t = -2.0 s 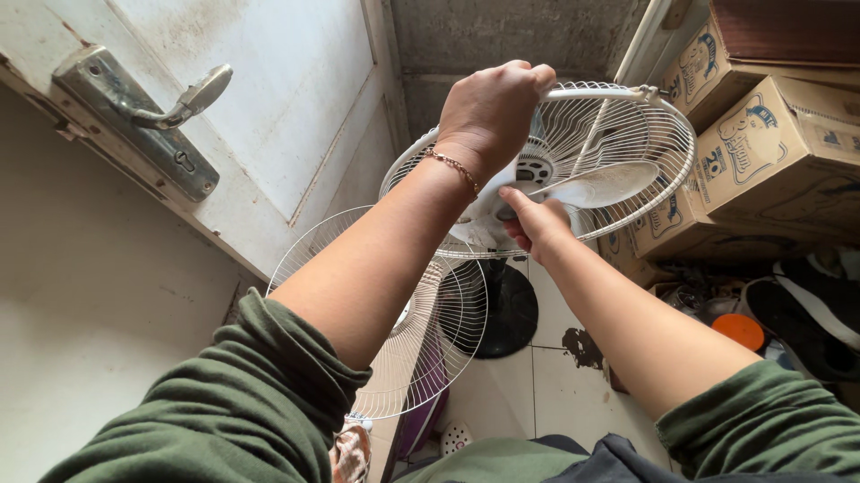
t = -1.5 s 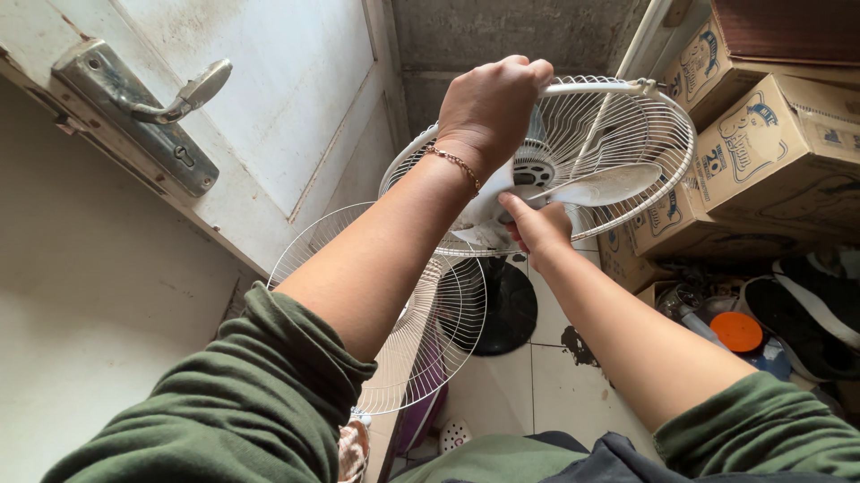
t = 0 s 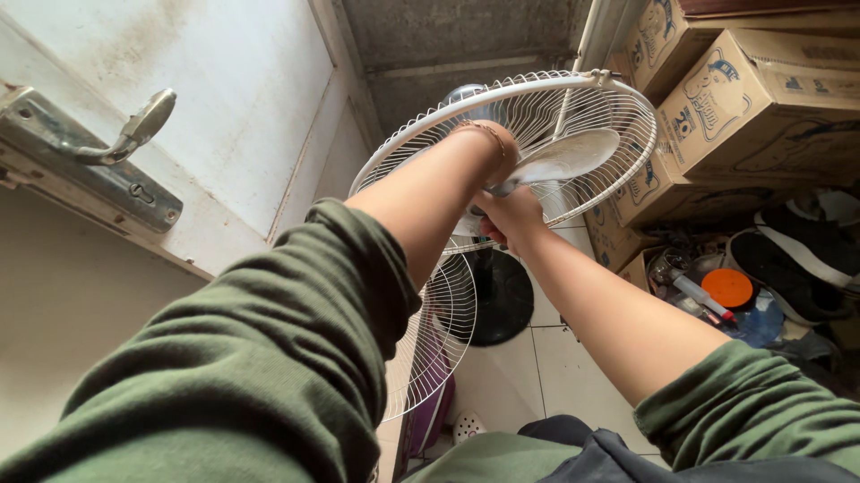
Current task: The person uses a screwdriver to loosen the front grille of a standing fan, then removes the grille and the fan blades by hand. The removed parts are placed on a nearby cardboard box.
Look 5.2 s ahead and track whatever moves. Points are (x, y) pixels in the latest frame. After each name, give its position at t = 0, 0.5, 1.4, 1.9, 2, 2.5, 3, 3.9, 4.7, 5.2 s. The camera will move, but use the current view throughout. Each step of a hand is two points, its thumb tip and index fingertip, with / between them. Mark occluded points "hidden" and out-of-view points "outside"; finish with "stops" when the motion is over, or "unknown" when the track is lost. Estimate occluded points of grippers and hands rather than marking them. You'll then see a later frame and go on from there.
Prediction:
white three-blade fan propeller: (500, 192) (504, 186) (502, 187) (501, 188) (500, 186) (501, 189) (493, 187) (486, 196) (489, 187) (477, 178)
standing fan with white rear grille: (511, 150) (516, 143) (512, 139) (509, 139) (504, 134) (498, 136) (502, 127) (485, 147) stops
left hand: (498, 182)/(499, 178) (508, 178)/(507, 177) (511, 184)/(507, 183) (513, 183)/(507, 183) (513, 181)/(507, 183) (516, 181)/(508, 183) (524, 164)/(520, 174) (426, 238)/(419, 207) (494, 224)/(480, 238) (482, 177)/(453, 202)
right hand: (465, 187)/(482, 206) (462, 195)/(478, 210) (469, 192)/(480, 210) (464, 194)/(484, 207) (462, 193)/(483, 207) (457, 199)/(501, 203) (454, 201)/(508, 189) (477, 221)/(514, 168) (542, 162)/(535, 156) (516, 178)/(503, 184)

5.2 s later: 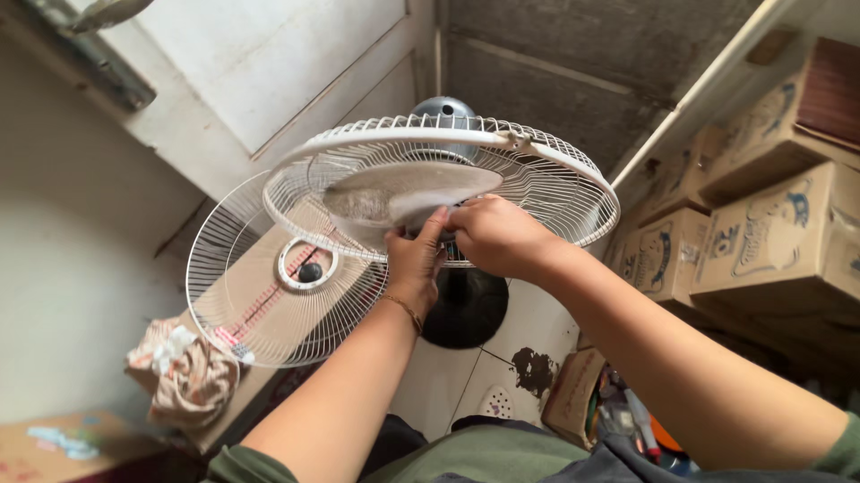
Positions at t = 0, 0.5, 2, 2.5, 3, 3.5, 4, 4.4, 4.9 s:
white three-blade fan propeller: (437, 208) (432, 224) (430, 234) (429, 232) (432, 226) (421, 230) (421, 234) (419, 239) (428, 245)
left hand: (442, 210)/(415, 215) (409, 217)/(417, 221) (406, 226)/(416, 227) (403, 223)/(417, 227) (415, 217)/(414, 223) (431, 252)/(407, 234) (423, 253)/(400, 235) (421, 264)/(408, 249) (424, 267)/(404, 247)
right hand: (464, 232)/(453, 230) (483, 203)/(449, 196) (477, 211)/(449, 202) (480, 213)/(447, 199) (449, 231)/(446, 203) (454, 238)/(453, 216) (442, 255)/(454, 239) (434, 265)/(451, 249) (445, 267)/(449, 250)

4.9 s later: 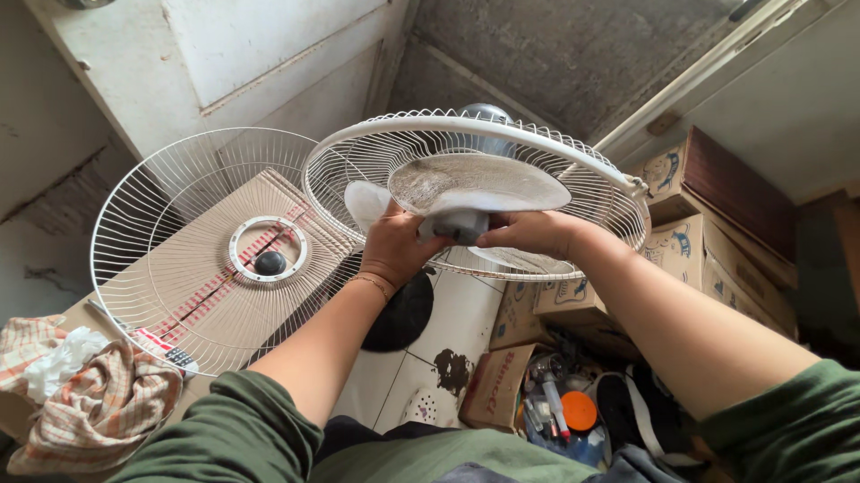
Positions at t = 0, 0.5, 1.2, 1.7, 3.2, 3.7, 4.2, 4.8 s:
white three-blade fan propeller: (458, 221) (459, 221) (456, 221) (454, 235) (272, 252) (279, 249) (287, 236) (267, 241)
standing fan with white rear grille: (477, 174) (477, 174) (477, 174) (477, 174) (495, 174) (486, 173) (473, 169) (473, 169)
left hand: (455, 241)/(432, 221) (460, 249)/(443, 225) (456, 238)/(432, 230) (450, 250)/(426, 244) (274, 259)/(253, 252) (285, 252)/(257, 255) (292, 247)/(264, 222) (89, 319)/(89, 315)
right hand: (479, 242)/(471, 230) (478, 243)/(470, 228) (481, 243)/(483, 234) (495, 226)/(478, 221) (502, 203)/(494, 210) (516, 247)/(507, 241) (382, 267)/(375, 259) (311, 261)/(336, 260)

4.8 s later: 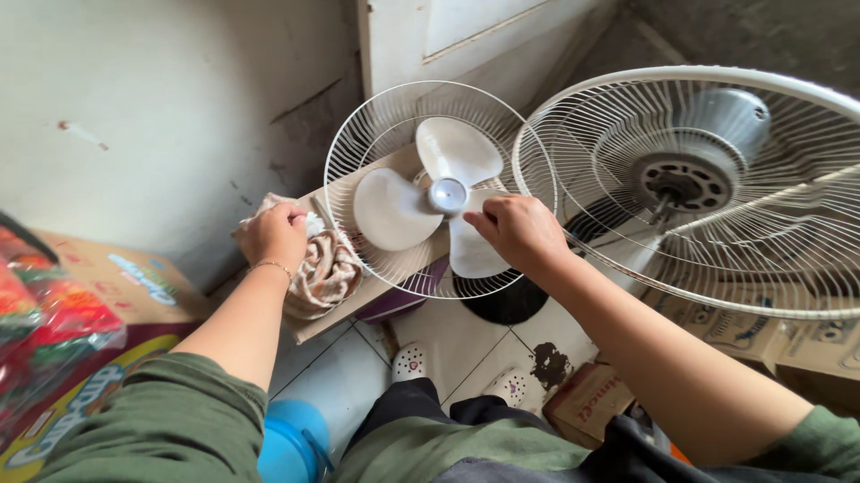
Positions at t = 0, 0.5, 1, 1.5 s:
left hand: (302, 215)/(302, 212) (292, 240)/(279, 212) (292, 239)/(288, 216) (298, 228)/(291, 207)
right hand: (478, 225)/(498, 231) (436, 238)/(437, 208) (456, 239)/(474, 248) (453, 250)/(458, 233)

